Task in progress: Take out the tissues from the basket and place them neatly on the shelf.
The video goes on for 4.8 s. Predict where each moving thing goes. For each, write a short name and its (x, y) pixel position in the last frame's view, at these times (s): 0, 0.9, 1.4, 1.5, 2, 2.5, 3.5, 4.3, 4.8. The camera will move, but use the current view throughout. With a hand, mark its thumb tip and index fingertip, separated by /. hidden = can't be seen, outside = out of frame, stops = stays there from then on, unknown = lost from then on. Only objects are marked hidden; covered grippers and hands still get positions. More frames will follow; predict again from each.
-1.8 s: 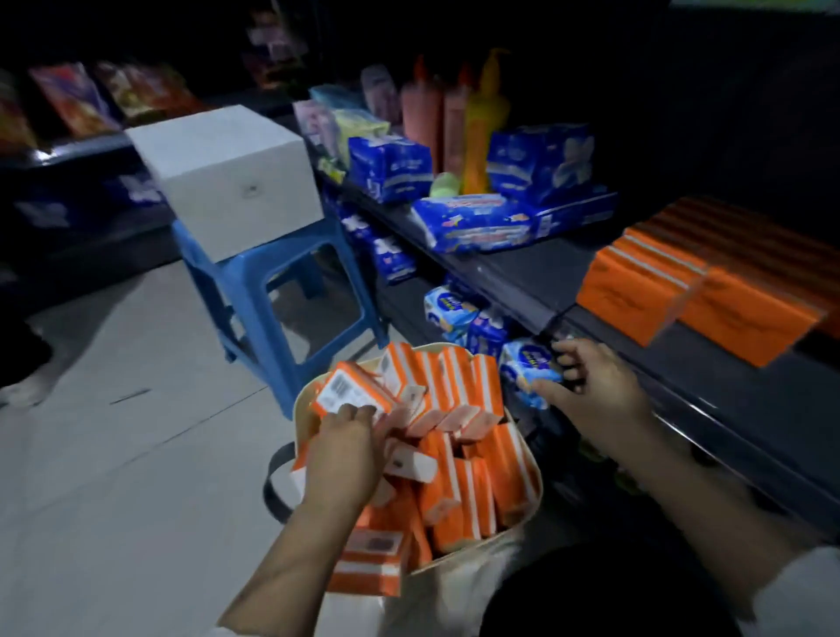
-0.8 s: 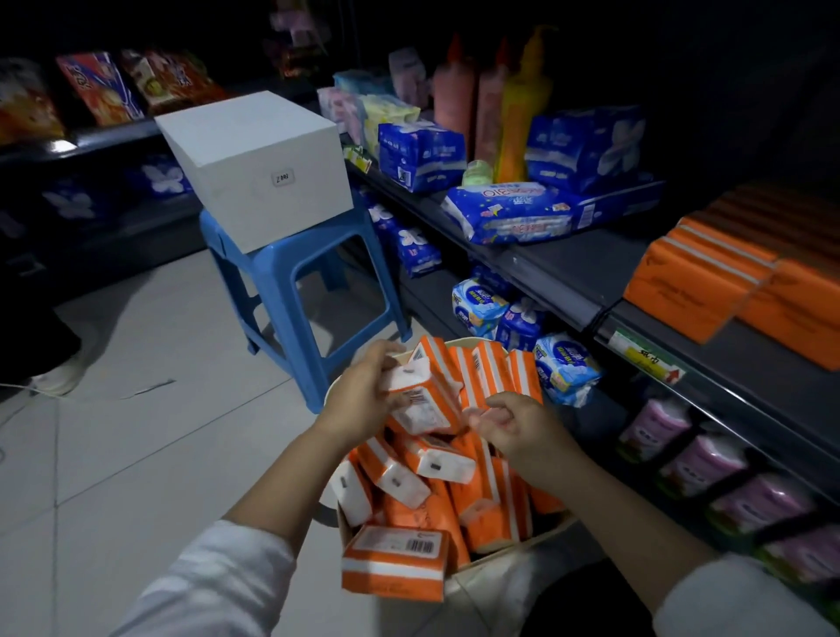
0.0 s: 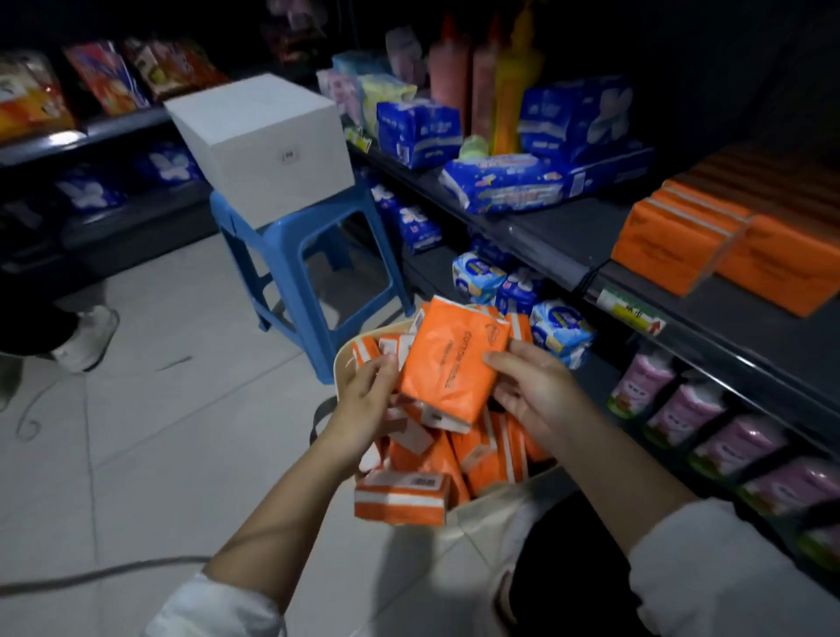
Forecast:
orange tissue pack: (454, 359) (507, 339) (736, 280) (813, 289) (815, 286) (776, 270) (799, 257) stops
orange tissue pack: (403, 498) (423, 419) (562, 259) (637, 250) (639, 246) (663, 253) (774, 338) (754, 298) (769, 297)
left hand: (399, 351)/(409, 354) (417, 434)/(405, 416) (564, 269)/(564, 280) (646, 254)/(637, 269) (656, 242)/(647, 258) (682, 246)/(669, 259) (766, 318)/(762, 281) (690, 355)/(666, 338) (476, 338)/(463, 310)
right hand: (479, 358)/(474, 337) (509, 346)/(519, 337) (735, 300)/(753, 286) (812, 308)/outside (836, 296)/outside (782, 292)/(812, 238) (835, 337)/outside (784, 315)/(836, 309) (738, 305)/(793, 280)

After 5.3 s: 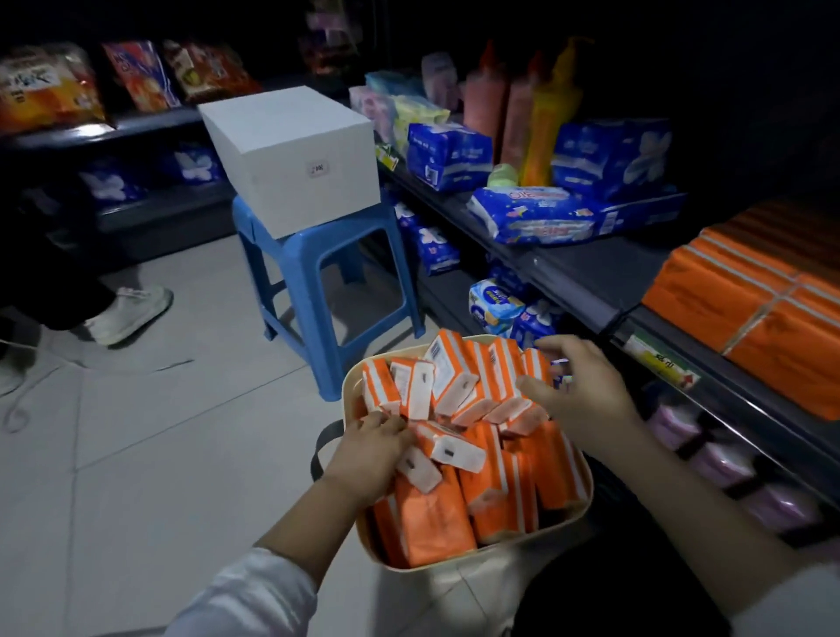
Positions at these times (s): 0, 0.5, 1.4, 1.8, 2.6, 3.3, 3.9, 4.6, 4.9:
orange tissue pack: (409, 462) (450, 380) (509, 357) (561, 382) (698, 308) (682, 302) stops
orange tissue pack: hidden (362, 469) (438, 385) (520, 380) (548, 366) (594, 352) (730, 382) outside outside
left hand: (402, 456)/(418, 426) (419, 374)/(418, 354) (413, 379)/(389, 353) (545, 409)/(521, 360) (530, 376)/(520, 343) (573, 359)/(556, 315) (648, 403)/(737, 362) (818, 395)/(793, 393) (726, 354)/(705, 296)
right hand: (518, 376)/(529, 341) (462, 411)/(472, 375) (509, 379)/(506, 368) (535, 408)/(600, 348) (732, 312)/(752, 278) (716, 314)/(728, 287) (754, 374)/(737, 357) outside outside

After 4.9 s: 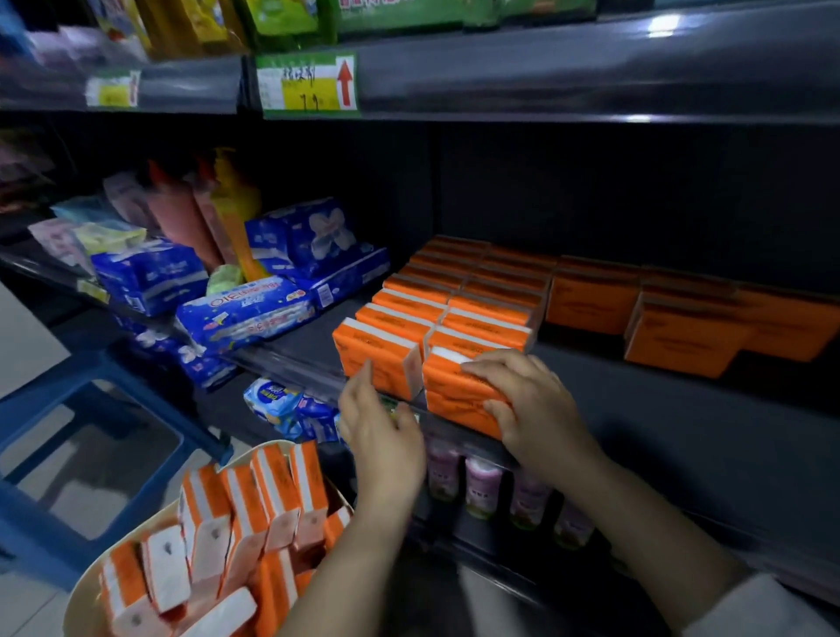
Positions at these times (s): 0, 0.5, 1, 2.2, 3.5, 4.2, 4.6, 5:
orange tissue pack: (465, 390) (447, 384) (462, 387) stops
orange tissue pack: (220, 616) hidden hidden (190, 591) (248, 493) (501, 451) (628, 463) (648, 388)
orange tissue pack: outside outside outside outside (179, 595) (421, 449) (559, 427) (493, 312)
left hand: (395, 404)/(363, 358) (388, 383)/(389, 335) (298, 445)/(294, 405) outside/(143, 613) (130, 604)/(86, 564) (480, 527)/(423, 394) (617, 489)/(558, 384) (470, 306)/(452, 299)
right hand: (488, 401)/(459, 363) (470, 402)/(455, 368) (426, 403)/(429, 368) (167, 616)/(195, 537) (236, 505)/(254, 506) (508, 476)/(580, 344) (652, 486)/(644, 406) (675, 393)/(687, 358)

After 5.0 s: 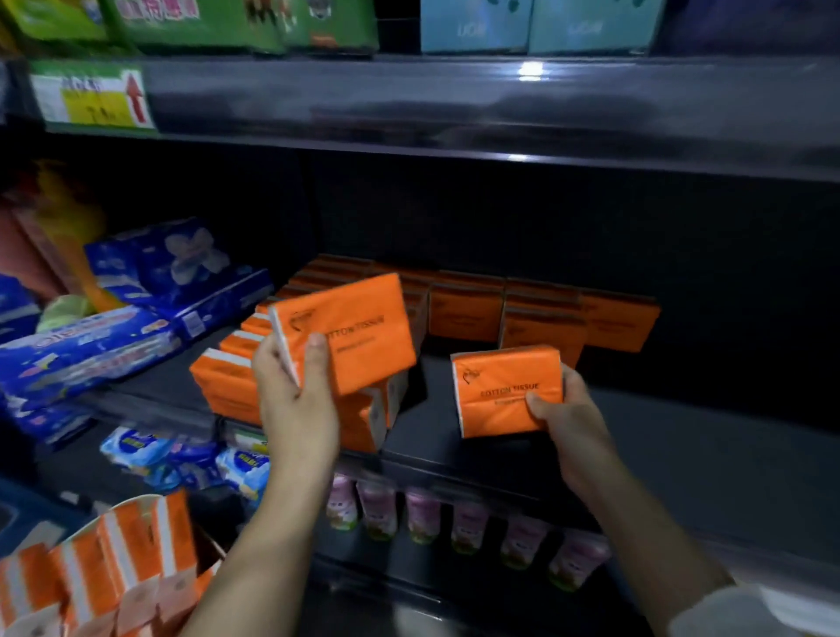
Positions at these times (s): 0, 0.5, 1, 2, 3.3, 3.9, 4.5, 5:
orange tissue pack: (508, 391) (462, 339) (462, 328) (461, 318) stops
orange tissue pack: (345, 334) (314, 326) (318, 327) (468, 361) hidden hidden hidden hidden
left hand: (317, 330)/(303, 324) (295, 320)/(291, 321) (296, 321)/(291, 317) (371, 434)/(376, 358) (243, 509)/(229, 452) outside outside outside
right hand: (528, 394)/(535, 361) (473, 350)/(500, 332) (480, 343)/(489, 328) (474, 362)/(484, 331) (326, 419)/(339, 369) outside/(32, 622) outside/(86, 606) outside/(47, 622)

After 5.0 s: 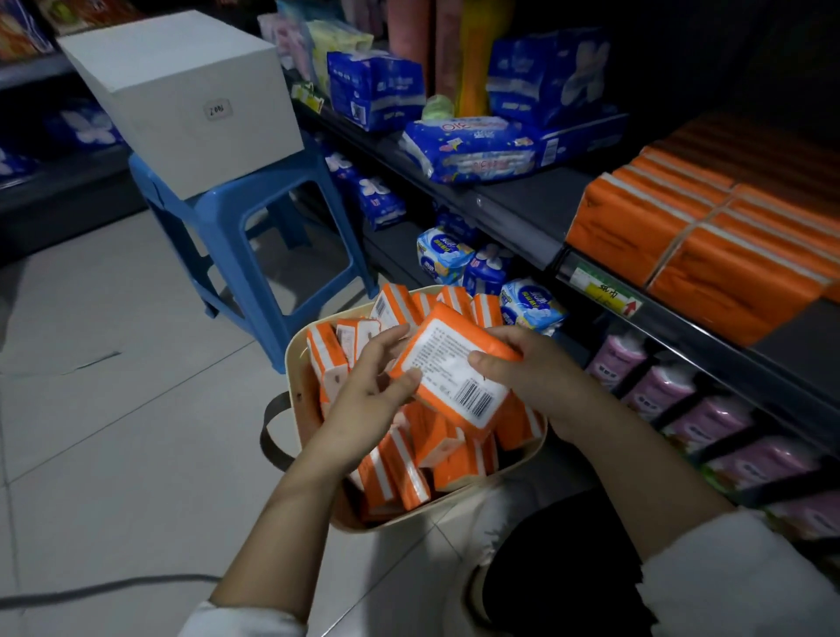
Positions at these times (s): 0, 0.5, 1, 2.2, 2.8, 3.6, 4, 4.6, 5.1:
orange tissue pack: (455, 370) (521, 309) (537, 300) outside outside outside outside outside outside
orange tissue pack: (433, 436) (438, 409) (428, 404) outside outside outside (795, 262) (783, 260) outside
left hand: (420, 363)/(414, 323) (466, 444)/(429, 405) (429, 419)/(418, 406) outside outside outside (790, 227)/(793, 228) (781, 255)/(755, 240) outside/(838, 258)
right hand: (466, 352)/(469, 334) (535, 303)/(545, 290) (554, 294)/(554, 285) outside outside outside outside outside outside

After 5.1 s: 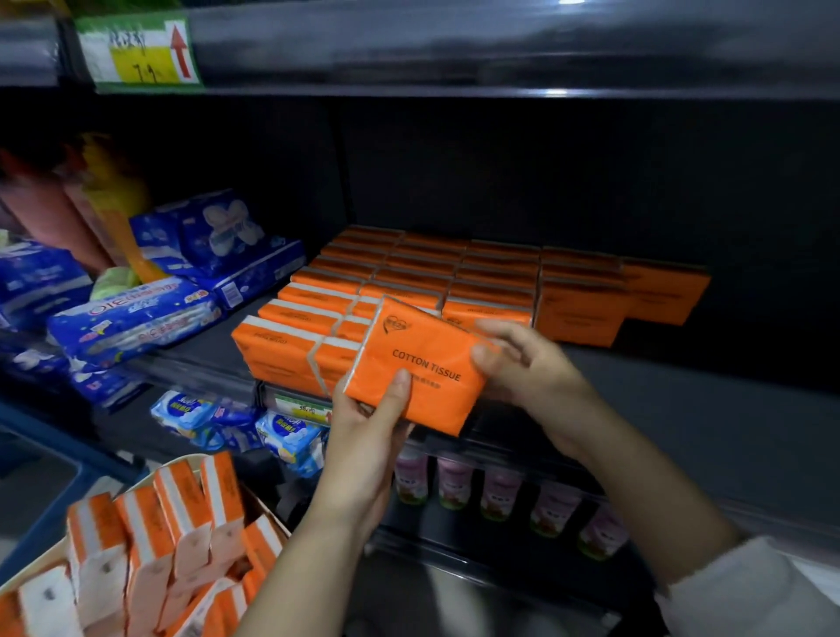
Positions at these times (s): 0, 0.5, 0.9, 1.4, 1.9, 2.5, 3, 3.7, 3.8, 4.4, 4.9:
orange tissue pack: (417, 365) (507, 374) (481, 354) (481, 347) stops
orange tissue pack: hidden hidden hidden hidden outside outside outside outside outside (386, 458) (413, 451)
orange tissue pack: hidden hidden hidden hidden outside outside outside outside outside (486, 467) (521, 410)
left hand: (407, 375)/(392, 348) (387, 391)/(374, 355) (402, 410)/(385, 360) (344, 408)/(327, 366) outside outside outside outside/(16, 619) outside/(33, 589) (396, 469)/(381, 441) (385, 409)/(403, 409)
right hand: (466, 352)/(464, 329) (522, 377)/(528, 343) (494, 353)/(523, 320) (483, 356)/(512, 314) (181, 529)/(183, 475) (149, 569)/(164, 516) (126, 580)/(148, 538) (126, 534)/(145, 533) (146, 526)/(166, 533) (454, 439)/(442, 386) (539, 395)/(536, 368)

